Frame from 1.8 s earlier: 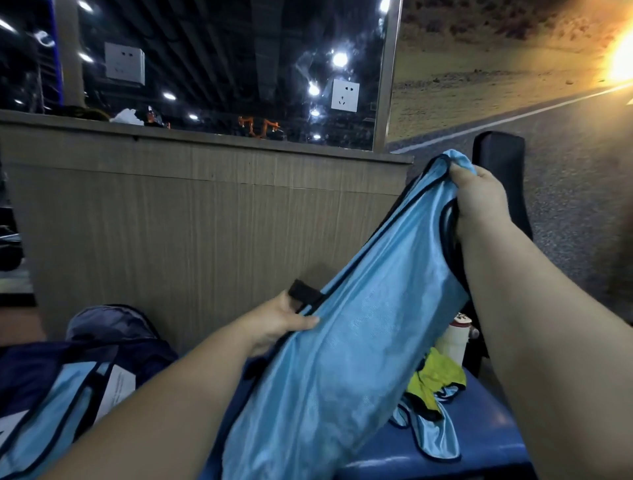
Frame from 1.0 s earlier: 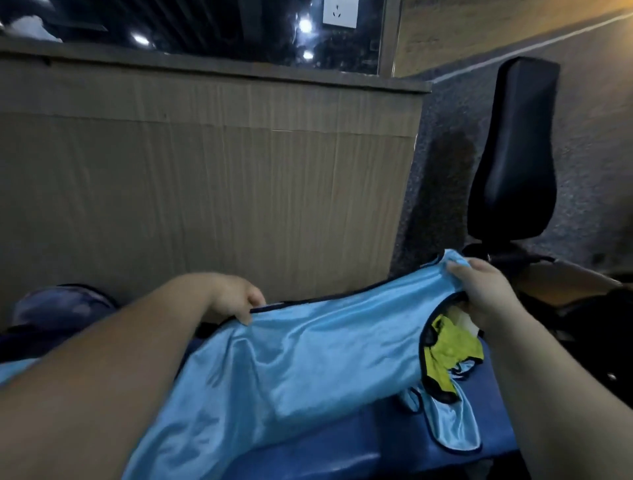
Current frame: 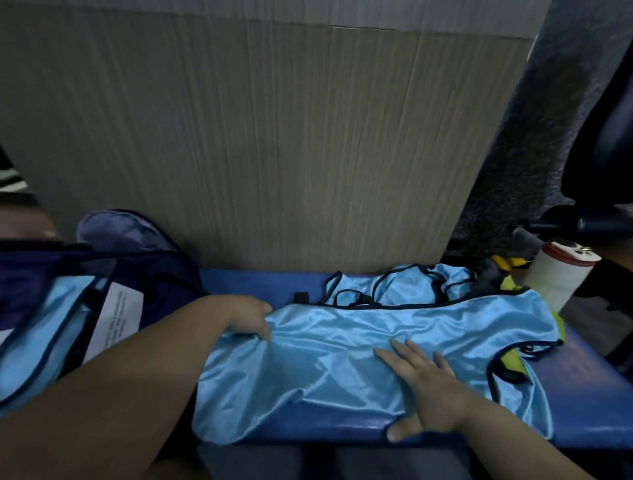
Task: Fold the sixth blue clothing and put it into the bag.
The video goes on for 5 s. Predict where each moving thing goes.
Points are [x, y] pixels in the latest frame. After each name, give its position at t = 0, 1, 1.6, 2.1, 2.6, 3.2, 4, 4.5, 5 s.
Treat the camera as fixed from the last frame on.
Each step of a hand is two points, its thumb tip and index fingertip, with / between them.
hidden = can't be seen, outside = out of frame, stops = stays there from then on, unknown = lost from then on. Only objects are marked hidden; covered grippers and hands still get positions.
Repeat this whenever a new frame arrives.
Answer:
light blue sports vest with black trim: [356, 361] [372, 355] [382, 352] [357, 370] [352, 368] [343, 371] [336, 371] [409, 372] [408, 381]
left hand: [273, 339]/[270, 326] [396, 402]/[390, 347] [450, 424]/[455, 376] [349, 289]/[373, 301] [356, 316]/[335, 293] [379, 359]/[397, 331] [405, 373]/[394, 332] [379, 375]/[366, 329] [390, 392]/[368, 334]
right hand: [385, 436]/[376, 347] [518, 315]/[537, 324] [561, 274]/[558, 275] [389, 318]/[388, 282] [444, 422]/[433, 396] [438, 349]/[435, 345] [421, 338]/[420, 347] [496, 313]/[492, 322] [476, 353]/[461, 314]

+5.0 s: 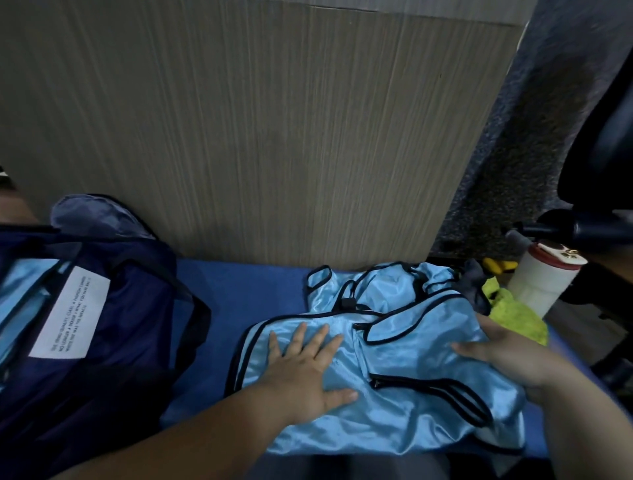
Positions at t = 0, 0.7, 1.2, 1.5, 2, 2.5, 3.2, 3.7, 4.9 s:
light blue sports vest with black trim: [376, 381] [319, 384] [298, 381] [308, 385] [307, 381] [302, 385] [298, 405] [323, 247] [320, 357]
left hand: [356, 392]/[341, 331] [324, 298]/[313, 313] [250, 320]/[245, 287] [308, 356]/[312, 319] [318, 402]/[312, 326] [296, 350]/[272, 302] [272, 359]/[269, 335] [270, 254]/[290, 227] [278, 325]/[286, 300]
right hand: [443, 355]/[437, 314] [288, 386]/[296, 312] [321, 379]/[329, 325] [311, 388]/[328, 318] [331, 438]/[331, 333] [335, 324]/[345, 299] [331, 367]/[330, 337] [360, 275]/[353, 239] [358, 349]/[366, 317]

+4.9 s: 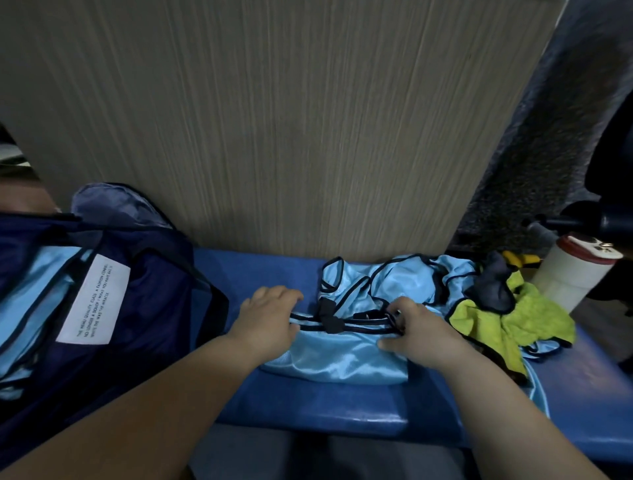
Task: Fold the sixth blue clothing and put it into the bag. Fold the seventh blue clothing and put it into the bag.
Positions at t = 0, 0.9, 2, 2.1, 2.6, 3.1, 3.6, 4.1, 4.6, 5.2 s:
light blue sports vest with black trim: [338, 348] [291, 361] outside outside outside outside outside outside outside outside
left hand: [296, 316]/[303, 291] [303, 335]/[308, 324] [36, 288]/[36, 259] [28, 285]/[32, 252] outside [17, 266]/[54, 243] [56, 289]/[72, 248] [54, 290]/[71, 249] [69, 293]/[91, 263] [71, 293]/[99, 264]
right hand: [377, 341]/[385, 309] [323, 350]/[318, 334] [85, 240]/[88, 234] [72, 239]/[80, 233] [61, 267]/[77, 247] [66, 281]/[65, 285] [87, 298]/[109, 304] [108, 278]/[109, 291] [94, 257]/[95, 270] [92, 313]/[100, 277]

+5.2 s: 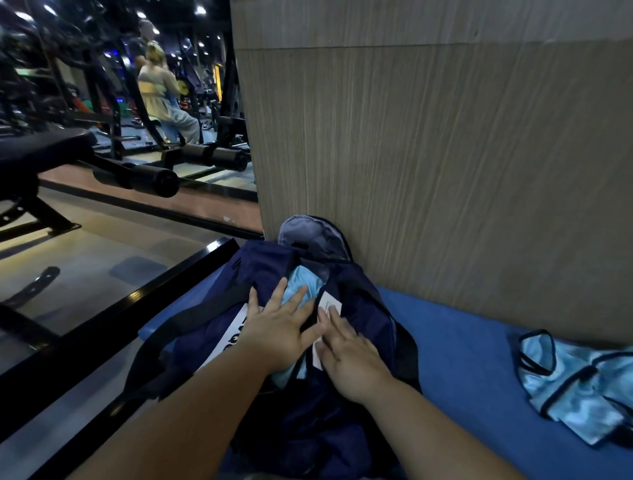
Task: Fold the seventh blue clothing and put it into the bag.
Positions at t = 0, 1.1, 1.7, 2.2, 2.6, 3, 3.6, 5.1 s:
light blue sports vest with black trim: [298, 302] [325, 335] stops
light blue sports vest with black trim: [581, 386] outside outside outside outside [629, 432] [623, 448] [623, 449]
left hand: [327, 325]/[317, 292] [617, 447]/[604, 395] [574, 411]/[571, 402] [491, 326]/[494, 339] [474, 290]/[477, 307] outside/[565, 384] [498, 367]/[491, 356] [600, 431]/[575, 388]
right hand: [316, 339]/[319, 305] outside/[615, 433] outside outside outside outside outside [611, 471]/[605, 417]

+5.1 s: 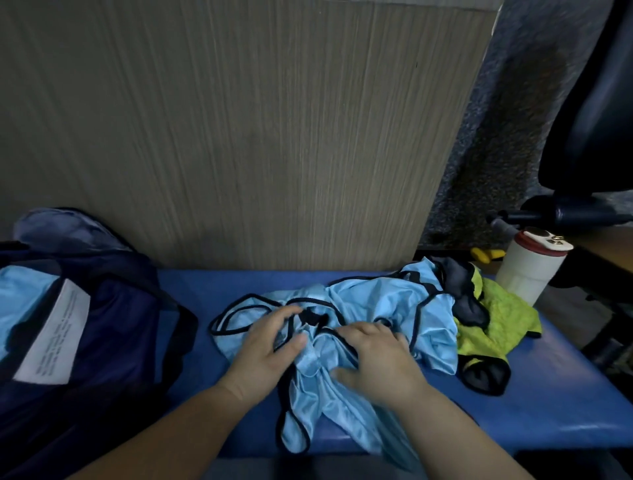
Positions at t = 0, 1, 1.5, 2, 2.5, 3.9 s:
light blue sports vest with black trim: [346, 341] [342, 337] [338, 343] [341, 345] [336, 345] [322, 339]
left hand: [305, 336]/[304, 308] [277, 342]/[259, 347] [297, 384]/[301, 326] [281, 371]/[268, 357] [280, 340]/[280, 337] [203, 294]/[217, 295]
right hand: [329, 363]/[333, 322] [297, 357]/[298, 340] [301, 373]/[288, 349] [308, 371]/[297, 355] [326, 335]/[317, 332] [345, 352]/[339, 357]

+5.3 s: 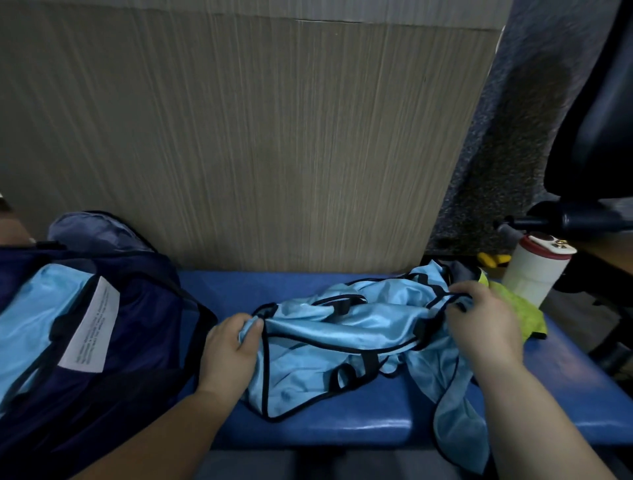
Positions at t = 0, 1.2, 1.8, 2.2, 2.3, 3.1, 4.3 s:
light blue sports vest with black trim: [356, 336] [365, 348] [368, 351] [364, 346] [364, 344] [385, 336] [355, 345]
left hand: [259, 318]/[257, 339] [331, 314]/[328, 334] [348, 353]/[337, 325] [295, 363]/[297, 353] [288, 355]/[290, 345] [277, 356]/[285, 328] [238, 275]/[252, 275]
right hand: [455, 305]/[451, 284] [343, 344]/[348, 293] [358, 324]/[365, 320] [407, 284]/[403, 289] [422, 278]/[417, 284] [476, 271]/[474, 284] [436, 290]/[436, 301]

